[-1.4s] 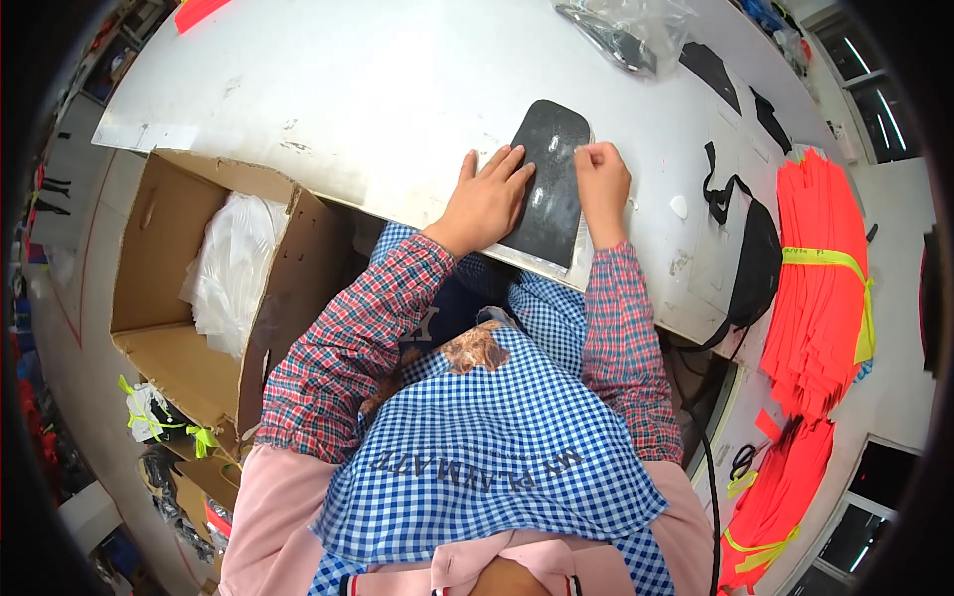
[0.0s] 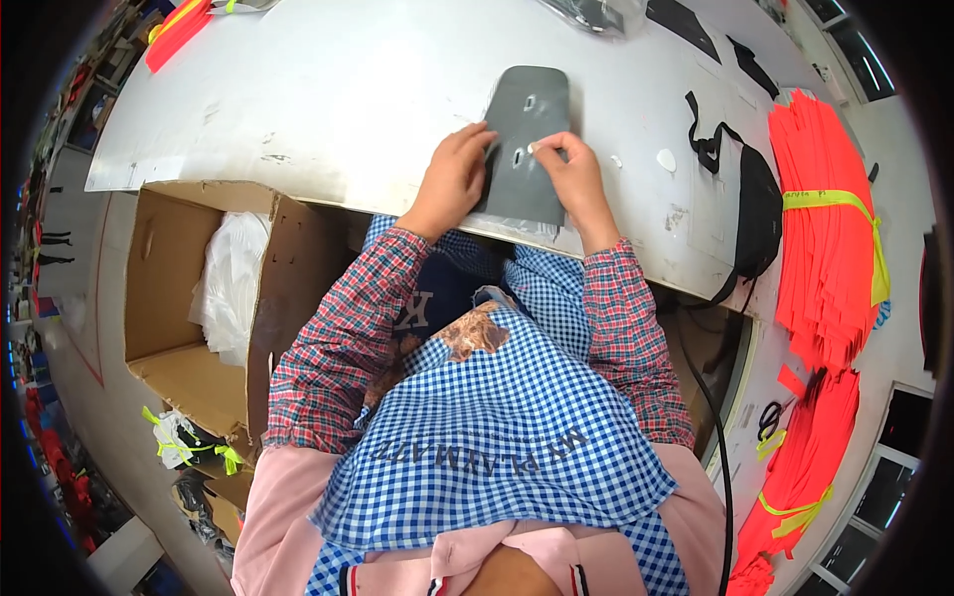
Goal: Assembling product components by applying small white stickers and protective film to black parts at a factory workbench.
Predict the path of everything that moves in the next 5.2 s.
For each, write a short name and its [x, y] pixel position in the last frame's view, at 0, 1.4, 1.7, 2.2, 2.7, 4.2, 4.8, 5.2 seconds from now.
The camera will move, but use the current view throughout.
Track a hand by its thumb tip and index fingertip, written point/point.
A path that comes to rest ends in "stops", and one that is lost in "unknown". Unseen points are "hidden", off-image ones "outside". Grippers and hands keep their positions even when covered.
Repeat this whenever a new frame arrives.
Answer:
black template with two holes: [526, 145] [562, 169] [562, 169] [555, 173] [562, 167] [539, 175] [526, 161] [526, 146]
small white chalk piece: [531, 149] [580, 183] [579, 182] [575, 186] [578, 184] [567, 176] [536, 166] [556, 153]
translucent plastic film sheet: hidden [513, 155] [515, 162] [315, 57] [227, 261] hidden hidden hidden
left hand: [477, 162]/[492, 135] [499, 187]/[500, 174] [513, 207]/[514, 193] [219, 111]/[234, 116] [179, 292]/[179, 290] [257, 205]/[257, 177] [502, 221]/[485, 165] [489, 219]/[482, 173]
right hand: [542, 146]/[542, 148] [588, 188]/[574, 182] [587, 187]/[574, 181] [580, 188]/[566, 183] [582, 185]/[565, 180] [572, 178]/[565, 179] [540, 166]/[543, 169] [556, 158]/[561, 162]

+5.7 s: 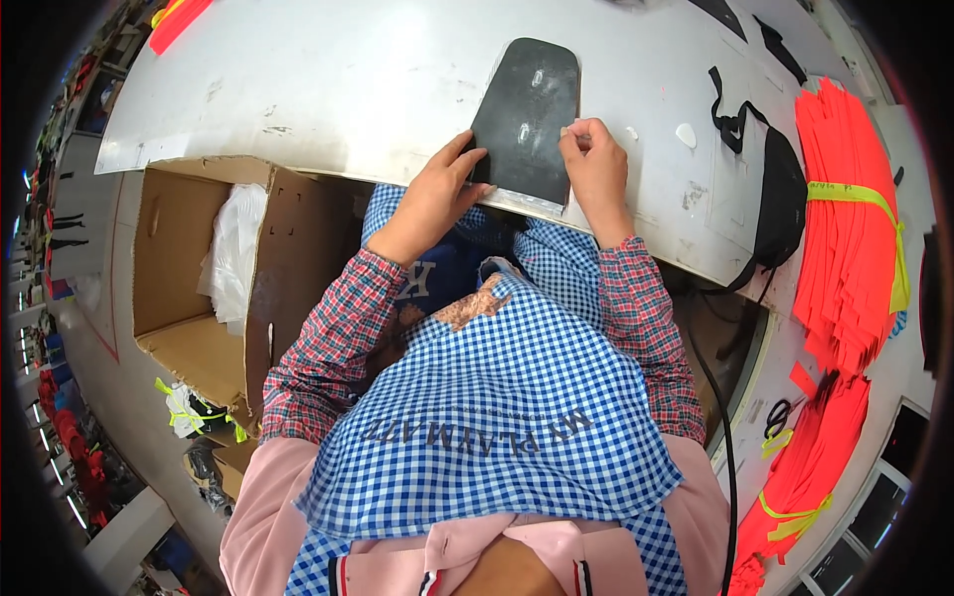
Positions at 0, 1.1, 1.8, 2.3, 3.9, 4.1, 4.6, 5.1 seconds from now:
small white chalk piece: hidden [569, 131] [566, 130] [565, 129] [526, 131] [536, 108] [534, 85] [615, 170]
left hand: [483, 189]/[482, 151] [506, 128]/[505, 95] [501, 130]/[508, 101] [498, 131]/[507, 104] unknown

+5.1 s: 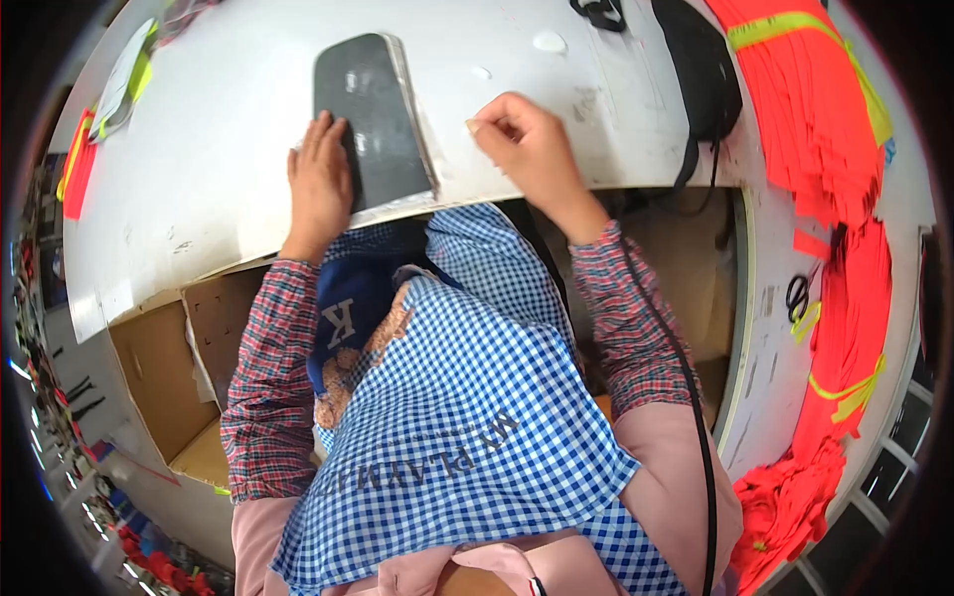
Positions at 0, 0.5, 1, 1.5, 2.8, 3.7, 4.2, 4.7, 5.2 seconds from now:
black template with two holes: [370, 119] [370, 119] [370, 119] [370, 119] [370, 119] [370, 119] [365, 116] [407, 77] [405, 115]
small white chalk piece: [471, 125] [622, 92] [507, 100] [389, 131] [368, 74] [391, 93] [397, 83] [438, 69] [432, 98]
left hand: [337, 158]/[340, 123] [315, 161]/[320, 129] [316, 168]/[321, 136] [346, 157]/[344, 124] unknown
right hand: [471, 128]/[478, 129] [631, 92]/[628, 100] [508, 104]/[511, 108] [393, 129]/[402, 127] [368, 65]/[378, 68] [393, 93]/[404, 90] [398, 82]/[405, 85] [438, 72]/[440, 74] [464, 123]/[446, 128]

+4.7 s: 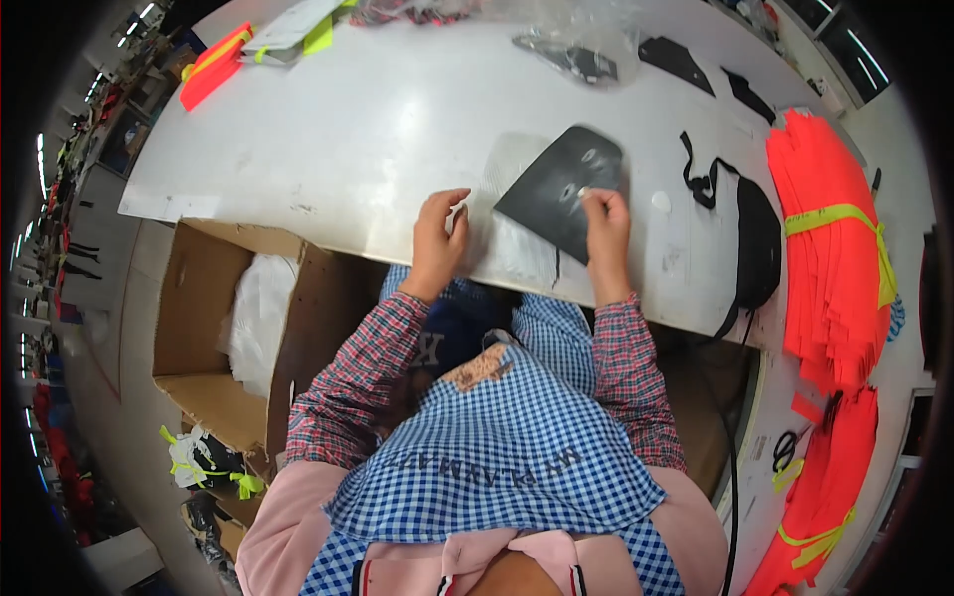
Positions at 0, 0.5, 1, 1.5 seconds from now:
black template with two holes: [566, 189] [572, 221] [543, 227] [540, 228]
small white chalk piece: [583, 192] [575, 213] [565, 238] [559, 241]
translucent plastic film sheet: [514, 212] [521, 211] [510, 208] [472, 163]
left hand: [468, 216]/[470, 196] [500, 241]/[500, 232] [502, 245]/[500, 230] [414, 185]/[415, 178]
right hand: [583, 195]/[582, 197] [597, 243]/[584, 241] [567, 240]/[559, 238] [564, 244]/[556, 242]

